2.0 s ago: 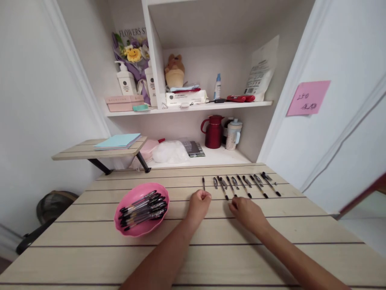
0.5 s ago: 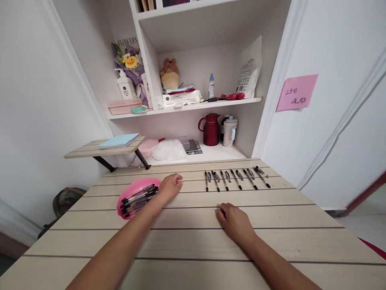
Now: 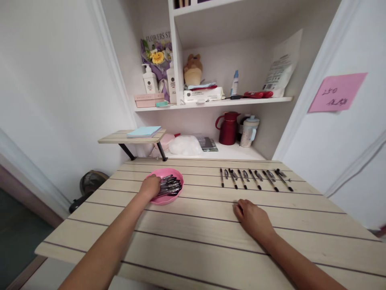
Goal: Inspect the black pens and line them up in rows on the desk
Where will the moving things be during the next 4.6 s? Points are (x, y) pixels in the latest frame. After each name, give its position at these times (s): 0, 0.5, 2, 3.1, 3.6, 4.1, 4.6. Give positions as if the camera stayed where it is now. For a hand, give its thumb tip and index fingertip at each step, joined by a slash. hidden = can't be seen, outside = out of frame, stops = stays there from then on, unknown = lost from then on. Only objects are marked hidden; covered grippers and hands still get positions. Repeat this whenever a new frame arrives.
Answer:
black pen: hidden hidden (192, 196) (214, 216) (213, 215) (211, 214) (210, 208)
clear and black pen cap: hidden hidden (203, 181) (220, 195) (226, 193) (231, 190) (225, 191)
left hand: (160, 184)/(160, 186) (163, 183)/(163, 184) (195, 194)/(194, 191) (223, 208)/(218, 211) (220, 206)/(218, 210) (218, 206)/(220, 203) (215, 202)/(216, 204)
right hand: (238, 207)/(240, 212) (223, 186)/(228, 190) (208, 180)/(203, 185) (220, 186)/(217, 199) unknown

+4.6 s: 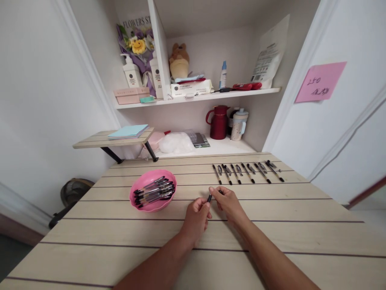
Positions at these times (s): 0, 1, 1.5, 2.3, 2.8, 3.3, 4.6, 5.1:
black pen: (206, 211) (203, 215) (203, 215) (206, 210) (206, 177) (204, 173) stops
clear and black pen cap: (220, 191) hidden hidden (229, 197) (231, 186) hidden (206, 174) (208, 164)
left hand: (211, 204)/(212, 206) (209, 202)/(212, 205) (211, 204)/(208, 205) (209, 196)/(209, 200) (205, 171)/(205, 173) (203, 167)/(202, 168) (209, 182)/(209, 182) (210, 169)/(209, 169)
right hand: (210, 189)/(213, 197) (210, 189)/(211, 195) (209, 191)/(212, 196) (223, 183)/(222, 182) (221, 182)/(221, 184) unknown

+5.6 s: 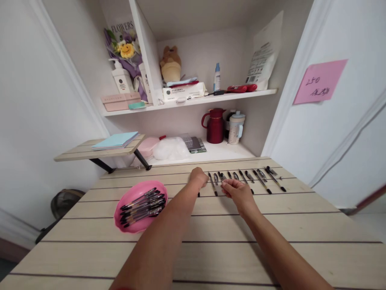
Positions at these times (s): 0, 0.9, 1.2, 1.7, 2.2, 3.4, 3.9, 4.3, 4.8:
black pen: (199, 193) (196, 185) (197, 185) (200, 184) stops
black pen: hidden hidden hidden hidden hidden (149, 206) (216, 230) (218, 225) (212, 242)
clear and black pen cap: hidden hidden hidden hidden hidden (156, 195) (220, 212) (223, 208) (234, 205)
left hand: (208, 180)/(205, 180) (199, 184)/(199, 183) (200, 184)/(200, 182) (201, 183)/(201, 181) (202, 179)/(201, 182) (154, 210)/(152, 210) (224, 230)/(220, 225) (225, 231)/(225, 217) (222, 232)/(223, 227)
right hand: (222, 183)/(223, 184) (209, 186)/(210, 189) (208, 185)/(211, 187) (218, 200)/(220, 205) (216, 206)/(219, 212) (222, 232)/(225, 241) (214, 208)/(213, 216) (216, 203)/(214, 214) (232, 194)/(231, 196)

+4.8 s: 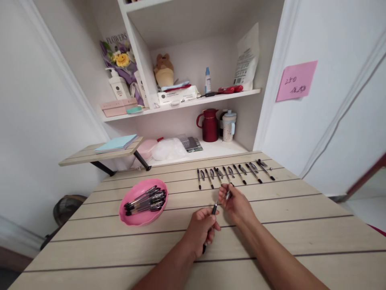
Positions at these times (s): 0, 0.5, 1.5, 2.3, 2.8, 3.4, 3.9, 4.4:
clear and black pen cap: (228, 194) (220, 196) (216, 204) (220, 198) (228, 192) (258, 201) (286, 203) (293, 195)
right hand: (226, 185)/(225, 187) (209, 195)/(216, 203) (211, 194)/(213, 202) (210, 196)/(214, 202) (218, 188)/(218, 189) (249, 205)/(251, 209) (285, 205)/(286, 208) (291, 184)/(289, 187)

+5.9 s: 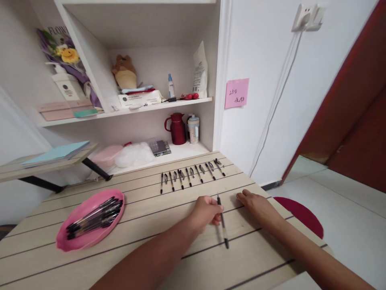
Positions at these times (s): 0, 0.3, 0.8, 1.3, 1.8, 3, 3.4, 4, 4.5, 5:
black pen: (223, 221) (242, 208) (242, 203) (244, 201) (246, 199) (248, 200) (248, 200) (244, 198) (244, 198) (247, 202)
left hand: (225, 208)/(221, 209) (244, 201)/(240, 199) (246, 197)/(240, 196) (245, 198)/(238, 193) (245, 196)/(237, 189) (247, 198)/(241, 186) (244, 199)/(239, 187) (239, 205)/(232, 191) (157, 222)/(163, 212) (90, 231)/(93, 225)
right hand: (248, 203)/(243, 206) (254, 208)/(248, 209) (254, 197)/(250, 199) (249, 191)/(247, 195) (256, 191)/(253, 192) (259, 195)/(255, 194) (255, 194)/(256, 199) (255, 205)/(261, 208) (256, 205)/(260, 211) (209, 219)/(214, 222)

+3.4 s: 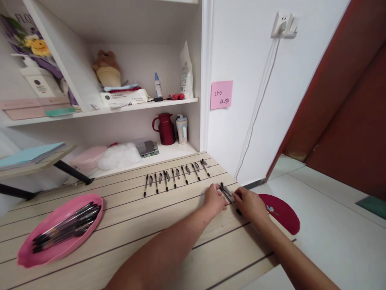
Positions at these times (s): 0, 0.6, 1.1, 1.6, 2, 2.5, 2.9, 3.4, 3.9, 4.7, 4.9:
black pen: hidden hidden hidden hidden hidden (148, 230) (152, 232) (151, 240) stops
clear and black pen cap: hidden hidden hidden hidden hidden (158, 204) (161, 209) (176, 195) (191, 193) (213, 192) (214, 193)
left hand: (225, 200)/(221, 188) (219, 207)/(214, 192) (132, 229)/(140, 218) (58, 244)/(63, 236) (64, 234)/(67, 231) (154, 222)/(155, 230) (156, 223)/(158, 227) (153, 232)/(162, 224) (156, 233)/(163, 224) (157, 236)/(165, 227) (158, 236)/(165, 227)
right hand: (235, 195)/(236, 199) (234, 206)/(240, 208) (234, 206)/(239, 211) (190, 221)/(195, 224) (167, 226)/(172, 229) (148, 200)/(149, 205) (156, 198)/(156, 201) (172, 187)/(171, 187) (184, 198)/(184, 192) (213, 188)/(216, 192) (228, 184)/(230, 187)

